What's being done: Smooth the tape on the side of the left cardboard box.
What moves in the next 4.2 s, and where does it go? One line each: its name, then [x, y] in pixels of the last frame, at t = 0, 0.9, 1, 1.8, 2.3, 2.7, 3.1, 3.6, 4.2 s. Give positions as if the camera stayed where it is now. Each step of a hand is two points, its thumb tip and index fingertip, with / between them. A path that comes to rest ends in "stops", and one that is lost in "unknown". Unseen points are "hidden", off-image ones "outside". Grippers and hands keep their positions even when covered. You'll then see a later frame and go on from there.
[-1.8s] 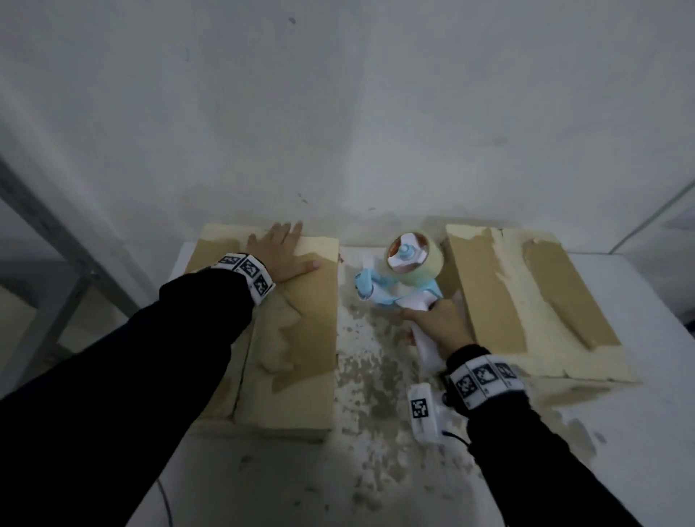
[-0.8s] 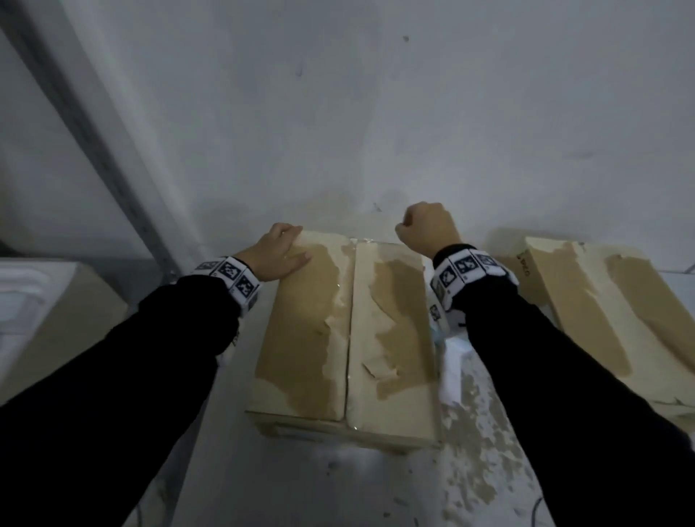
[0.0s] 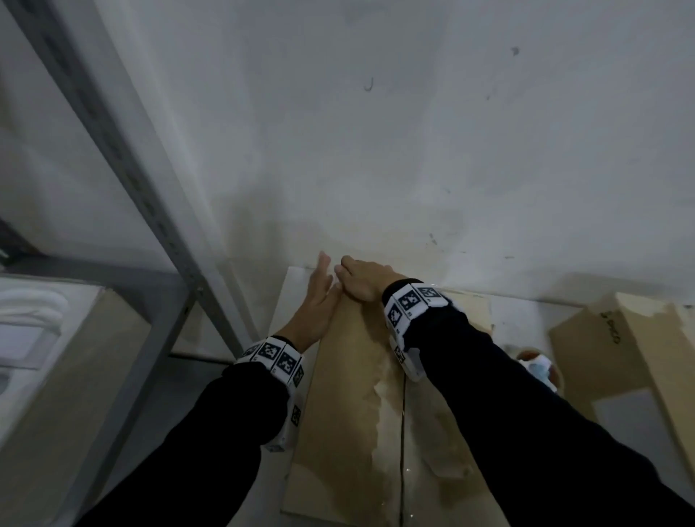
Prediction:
left hand: [340, 276]/[329, 251] [351, 280]/[354, 263] [357, 274]/[363, 266] [351, 272]/[350, 279] [351, 271]/[350, 278] [349, 272]/[348, 278] [349, 271]/[348, 279] [351, 287]/[338, 258] outside/[383, 385]
right hand: [335, 267]/[342, 273] [407, 288]/[417, 302] [407, 287]/[416, 300] [467, 304]/[454, 310] [478, 302]/[467, 319] [480, 301]/[471, 294] [435, 308]/[440, 303] [425, 336]/[425, 284] [452, 498]/[425, 387]

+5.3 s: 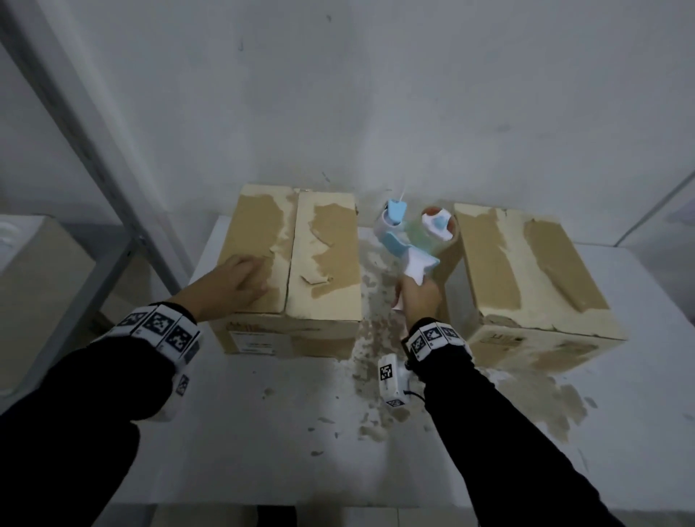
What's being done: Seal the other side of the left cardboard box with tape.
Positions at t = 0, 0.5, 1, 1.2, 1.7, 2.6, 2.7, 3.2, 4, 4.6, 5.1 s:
blue and white tape dispenser: [416, 241] [413, 159] [396, 176] [345, 200] [250, 242] [319, 250] [321, 253] [329, 262] [323, 271] [324, 279] [324, 280]
left hand: [268, 285]/[264, 260] [304, 152]/[340, 186] [308, 229]/[320, 224] [283, 251]/[290, 256] [213, 289]/[219, 294] [190, 287]/[190, 294] [192, 288]/[193, 295] [204, 296]/[201, 303] [199, 298]/[177, 294] [203, 301]/[203, 320] [266, 306]/[267, 294]
right hand: [398, 282]/[399, 286] [402, 246]/[410, 237] [377, 253]/[394, 233] [355, 252]/[361, 252] [273, 285]/[282, 287] [344, 287]/[352, 294] [347, 291]/[348, 293] [355, 297]/[360, 303] [352, 305]/[357, 310] [351, 312]/[354, 315] [348, 314]/[354, 318]

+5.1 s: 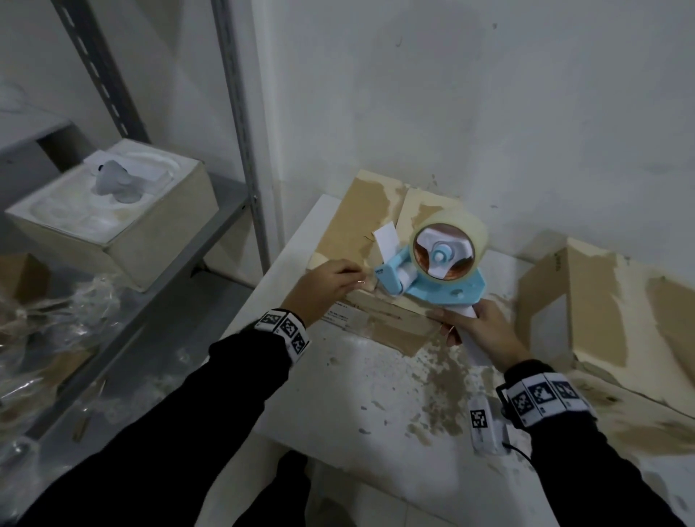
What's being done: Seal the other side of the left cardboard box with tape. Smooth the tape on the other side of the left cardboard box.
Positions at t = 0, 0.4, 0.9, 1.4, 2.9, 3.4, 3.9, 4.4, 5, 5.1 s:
blue and white tape dispenser: [434, 271] [432, 276] [443, 273] [545, 317] [498, 343] [490, 341] stops
left hand: [361, 282]/[362, 272] [377, 291]/[366, 278] [368, 294]/[364, 282] [373, 284]/[373, 274] [373, 289]/[377, 270] [371, 283]/[374, 257] [326, 274]/[340, 258] [323, 273]/[335, 252] stops
right hand: [435, 312]/[439, 318] [440, 319]/[438, 317] [445, 316]/[447, 306] [539, 341]/[552, 344] [461, 368]/[462, 371] [457, 308]/[479, 316] [370, 300]/[371, 284] [357, 303]/[335, 273] [406, 304]/[399, 280] [415, 300]/[404, 281]

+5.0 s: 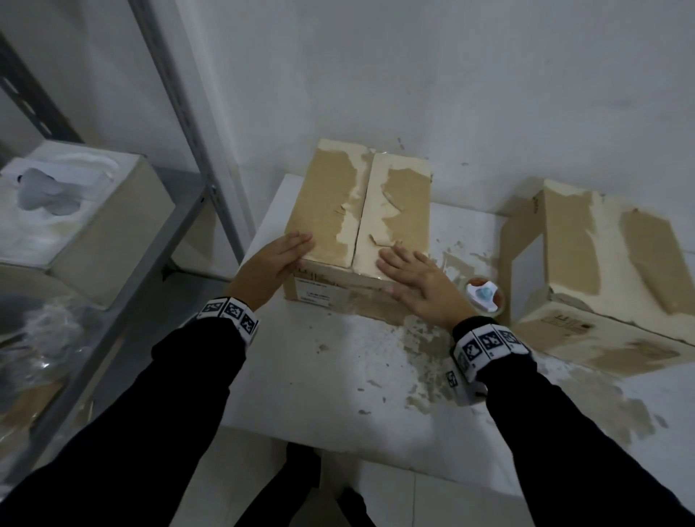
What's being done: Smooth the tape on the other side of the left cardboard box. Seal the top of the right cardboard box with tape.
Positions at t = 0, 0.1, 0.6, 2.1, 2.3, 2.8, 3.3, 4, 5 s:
blue and white tape dispenser: [476, 304] [476, 304] [476, 304] [476, 304] [476, 304] [475, 314] [482, 291] outside outside
cardboard box with torn surface: [359, 227] [359, 227] [359, 227] [349, 214] [347, 210] [337, 206] stops
left hand: [297, 259]/[311, 238] [297, 259]/[311, 237] [298, 258]/[312, 238] [295, 240]/[308, 220] [282, 232]/[305, 212] [291, 236]/[306, 217] [307, 226]/[309, 204] [586, 175]/[593, 204] [649, 189]/[672, 197]
right hand: [389, 281]/[378, 257] [396, 276]/[383, 257] [406, 284]/[397, 260] [402, 264]/[422, 244] [404, 264]/[414, 240] [450, 339]/[481, 334] [467, 320]/[476, 327] [612, 261]/[635, 262] outside

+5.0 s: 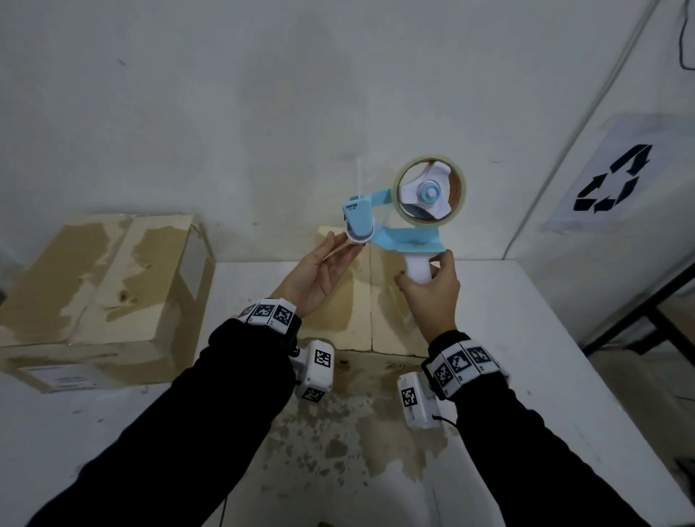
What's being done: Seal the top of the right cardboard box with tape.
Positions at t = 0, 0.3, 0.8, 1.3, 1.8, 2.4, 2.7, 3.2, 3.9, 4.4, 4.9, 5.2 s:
blue and white tape dispenser: [410, 217] [411, 215] [411, 207] [402, 210] [396, 207] [400, 210] [401, 212] [397, 209] [396, 217] [397, 220] [390, 220] [379, 221]
left hand: [330, 232]/[350, 235] [351, 223]/[364, 224] [349, 213]/[355, 217] [353, 229]/[361, 225] [366, 226]/[367, 225] [375, 223]/[376, 224] [373, 220]/[375, 219] [366, 223]/[368, 220] [366, 230]/[362, 223] [362, 232]/[354, 237] [367, 236]/[372, 237] [364, 241]/[373, 234]
right hand: [399, 275]/[421, 260] [396, 268]/[408, 268] [396, 249]/[400, 255] [392, 253]/[400, 256] [385, 251]/[394, 252] [384, 252]/[389, 260] [387, 262]/[385, 266] [380, 253]/[382, 256] [379, 261]/[380, 262] [378, 260]/[378, 262] [373, 264]/[372, 265] [371, 269]/[371, 270]

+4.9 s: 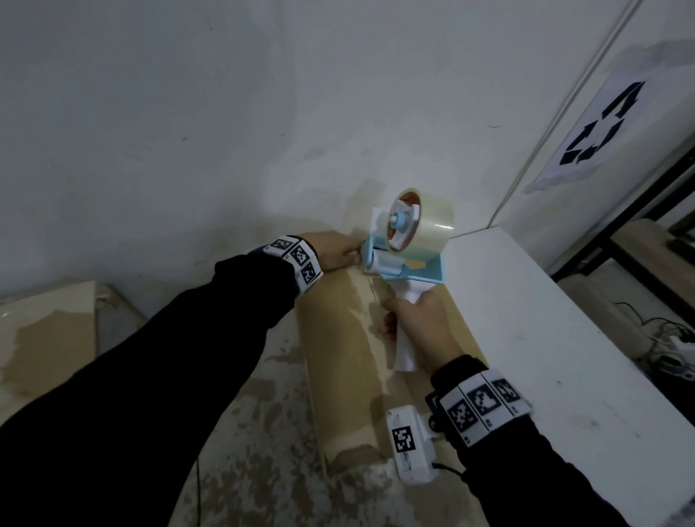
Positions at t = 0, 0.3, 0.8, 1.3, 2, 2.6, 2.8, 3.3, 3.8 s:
blue and white tape dispenser: [409, 247] [397, 252] [422, 296] [426, 301] [434, 343] [441, 364] [441, 364] [450, 383] [495, 480]
left hand: [360, 253]/[362, 249] [355, 258]/[361, 242] [358, 257]/[367, 241] [371, 303]/[384, 279] [358, 305]/[378, 283] [379, 366]/[401, 341] [380, 367]/[382, 342] [374, 349]/[388, 331] [388, 358]/[401, 333]
right hand: [388, 303]/[389, 305] [389, 311]/[394, 317] [409, 359]/[419, 368] [415, 370]/[422, 387] [424, 421]/[434, 435] [421, 429]/[431, 443] [424, 441]/[430, 443] [432, 458]/[442, 471] outside

